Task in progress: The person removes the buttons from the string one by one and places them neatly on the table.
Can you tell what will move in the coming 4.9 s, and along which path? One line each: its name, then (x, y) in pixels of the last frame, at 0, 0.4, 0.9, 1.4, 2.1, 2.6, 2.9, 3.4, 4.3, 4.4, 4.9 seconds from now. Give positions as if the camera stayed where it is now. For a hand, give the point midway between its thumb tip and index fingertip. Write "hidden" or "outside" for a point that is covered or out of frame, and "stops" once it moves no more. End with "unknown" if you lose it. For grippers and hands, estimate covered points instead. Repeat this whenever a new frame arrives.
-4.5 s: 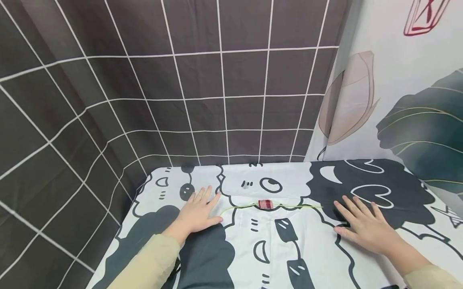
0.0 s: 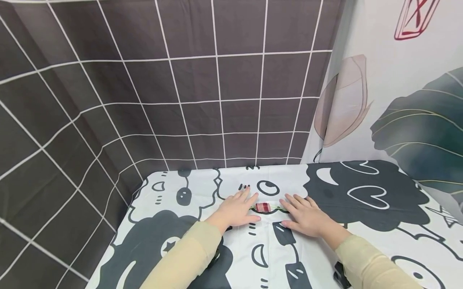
left hand: (262, 206) (264, 205) (264, 206) (266, 207) (264, 207) (266, 207) (267, 207) (267, 211) stops
right hand: (285, 212) (283, 211) (281, 211) (278, 209) (275, 208) stops

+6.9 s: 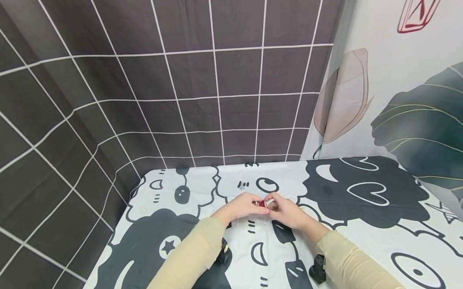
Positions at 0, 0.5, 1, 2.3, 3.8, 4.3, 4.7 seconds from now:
pink round button: hidden (265, 206) (266, 207) (267, 207) (272, 208) (274, 206) (276, 206)
right hand: (269, 209) (268, 210) (270, 210) (269, 209) (274, 210) (276, 209) (278, 209)

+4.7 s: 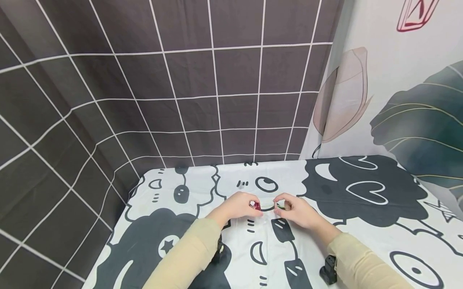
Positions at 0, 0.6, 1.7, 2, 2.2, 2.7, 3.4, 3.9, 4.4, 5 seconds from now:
pink round button: (275, 206) (277, 206) (280, 205) (282, 206) (283, 206) (288, 205) (292, 204) (296, 204) (298, 203) (301, 203)
right hand: (278, 208) (281, 208) (283, 208) (286, 209) (286, 208) (291, 208) (296, 207) (300, 207) (302, 206) (304, 205)

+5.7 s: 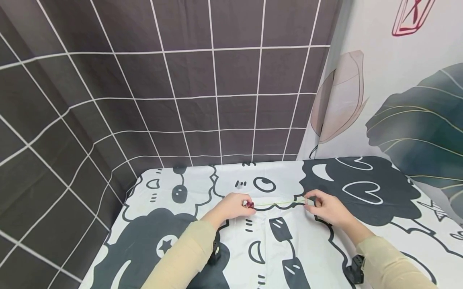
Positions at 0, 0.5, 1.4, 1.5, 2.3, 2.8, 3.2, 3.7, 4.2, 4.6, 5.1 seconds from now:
pink round button: (305, 201) (309, 201) (324, 202) (325, 202) (337, 206) (341, 209) (343, 210) (344, 212) hidden hidden hidden
right hand: (309, 204) (313, 202) (328, 204) (329, 205) (342, 210) (346, 212) (348, 213) (348, 214) (344, 211) (334, 209) (327, 207)

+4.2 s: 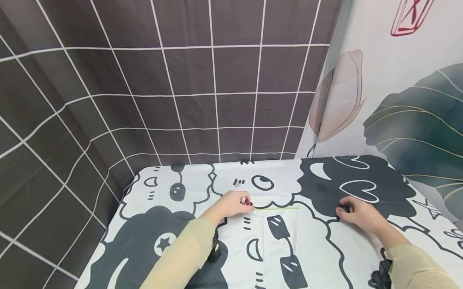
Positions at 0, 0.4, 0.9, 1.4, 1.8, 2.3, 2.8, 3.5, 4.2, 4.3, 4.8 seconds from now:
right hand: (341, 209) (331, 207) (324, 206) (313, 204) (302, 205) (292, 205) (282, 208) (273, 209) (271, 210) (270, 211) (265, 211)

